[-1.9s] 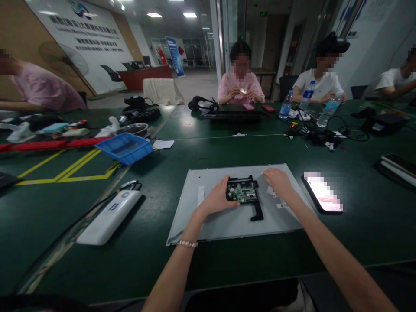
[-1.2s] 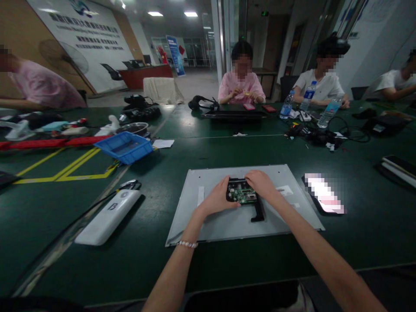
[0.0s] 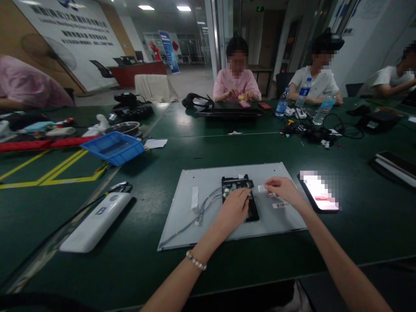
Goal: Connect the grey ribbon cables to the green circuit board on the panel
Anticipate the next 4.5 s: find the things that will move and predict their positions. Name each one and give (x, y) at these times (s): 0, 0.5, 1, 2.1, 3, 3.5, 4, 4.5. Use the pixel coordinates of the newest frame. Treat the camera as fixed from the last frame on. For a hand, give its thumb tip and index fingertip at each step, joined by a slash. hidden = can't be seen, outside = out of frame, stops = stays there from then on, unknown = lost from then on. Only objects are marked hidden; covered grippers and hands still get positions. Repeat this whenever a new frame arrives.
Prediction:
short white tape strip: (262, 188) (255, 194) (253, 192) (257, 195) stops
long white tape strip: (194, 197) (194, 197) (194, 197) (195, 200) (207, 203) (207, 199) (210, 199) (207, 197)
left hand: (247, 201)/(253, 192) (250, 202)/(255, 196) (252, 203)/(256, 196) (196, 192)/(200, 190) (206, 193)/(208, 190) (204, 192)/(205, 187) (207, 205)/(211, 203) (209, 206)/(213, 203)
right hand: (267, 188)/(265, 187) (257, 193)/(257, 193) (257, 193)/(255, 191) (263, 193)/(258, 192) (244, 201)/(235, 193) (218, 217)/(210, 214) (219, 212)/(216, 213) (217, 215)/(215, 215)

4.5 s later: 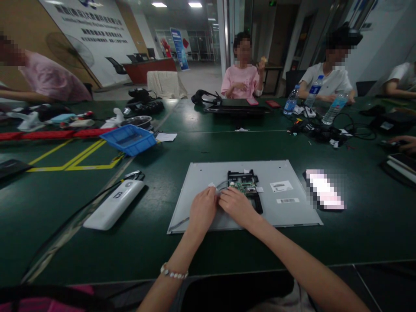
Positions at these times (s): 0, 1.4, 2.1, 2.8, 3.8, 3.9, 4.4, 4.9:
small white tape piece: (247, 172) (247, 172) (247, 172) hidden (261, 170) (263, 170) (233, 168) (233, 168)
short white tape strip: (260, 190) (260, 186) (268, 187) (269, 186) (268, 187) (268, 187) hidden hidden
long white tape strip: (213, 187) (212, 185) (208, 185) (203, 184) stops
left hand: (214, 196)/(218, 193) (221, 199)/(226, 192) (224, 185)/(226, 183) (257, 166)/(257, 167) (235, 195)/(231, 165) stops
right hand: (222, 204)/(220, 204) (264, 191)/(261, 184) (272, 187)/(270, 184) (272, 186)/(270, 185) (266, 174)/(263, 176) (265, 173)/(262, 176) (239, 171)/(237, 173) (239, 171)/(237, 174)

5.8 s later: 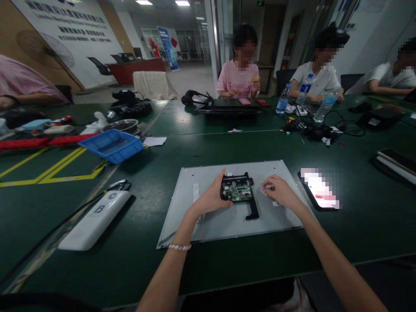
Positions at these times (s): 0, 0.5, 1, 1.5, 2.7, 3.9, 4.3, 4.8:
small white tape piece: (229, 173) (229, 173) (229, 173) (229, 173) (229, 173) hidden (240, 166) (249, 171)
short white tape strip: (264, 190) (257, 189) (254, 188) (252, 189) (255, 189) (266, 185) stops
left hand: (231, 202)/(225, 168) (243, 193)/(249, 180) (249, 197)/(255, 188) (249, 200)/(255, 193) (234, 185)/(238, 177) (228, 174)/(229, 178) (239, 171)/(240, 173) (258, 178)/(259, 177)
right hand: (265, 190)/(263, 189) (261, 187)/(255, 185) (257, 190)/(253, 181) (257, 190)/(253, 189) (259, 193)/(255, 191) (269, 185)/(267, 184) (269, 185)/(266, 180) (270, 184)/(266, 179)

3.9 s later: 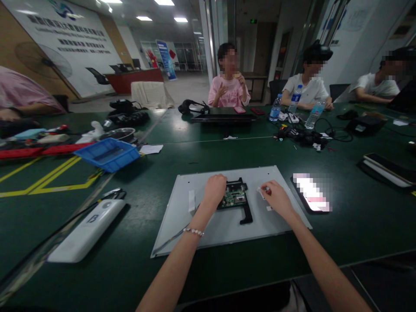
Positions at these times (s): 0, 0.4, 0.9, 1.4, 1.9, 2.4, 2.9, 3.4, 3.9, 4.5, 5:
small white tape piece: hidden (235, 172) (243, 177) (252, 182) (251, 181) (252, 182) (251, 181) hidden hidden hidden hidden
left hand: (224, 181)/(225, 185) (234, 178)/(235, 180) (253, 184)/(254, 183) (234, 203)/(227, 175) (231, 205)/(225, 177) (237, 202)/(240, 195) (239, 203)/(242, 198) (230, 204)/(222, 177) stops
right hand: (263, 190)/(262, 190) (263, 191)/(261, 186) (264, 190)/(260, 185) (262, 188)/(259, 184) (254, 183)/(252, 186) (254, 185)/(253, 185) (255, 183)/(252, 185) (239, 176)/(237, 177) (228, 183)/(226, 185) (227, 184)/(223, 185) (237, 181)/(233, 178)

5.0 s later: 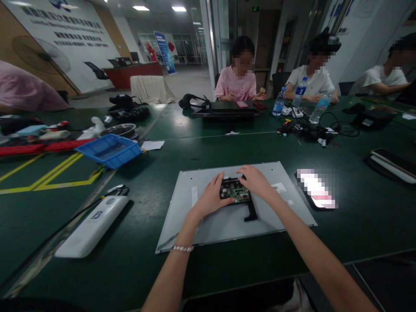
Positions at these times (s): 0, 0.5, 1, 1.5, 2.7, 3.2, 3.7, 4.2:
short white tape strip: hidden (265, 188) (263, 187) (258, 191) (253, 192) stops
left hand: (233, 199)/(225, 172) (242, 201)/(241, 178) (246, 200)/(251, 193) (246, 199)/(251, 195) (247, 200)/(253, 195) stops
right hand: (240, 177)/(236, 174) (269, 190)/(267, 185) (268, 189)/(262, 181) (261, 188)/(256, 188) (256, 192)/(253, 190) (258, 192)/(253, 190) (256, 197)/(253, 192) (256, 196)/(252, 192)

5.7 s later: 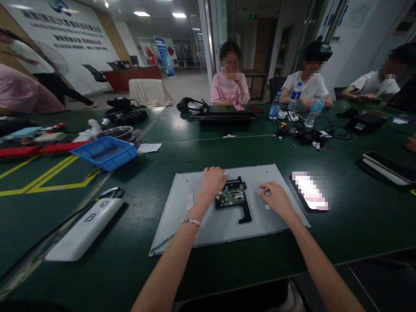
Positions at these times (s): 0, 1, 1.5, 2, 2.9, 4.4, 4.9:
small white tape piece: hidden (223, 175) (223, 175) (223, 175) (250, 178) hidden (221, 176)
left hand: (224, 175)/(224, 177) (227, 205)/(224, 176) stops
right hand: (262, 193)/(259, 188) (260, 193)/(256, 191) (259, 190)/(257, 189) (241, 180)/(239, 176) (254, 181)/(254, 182) unknown

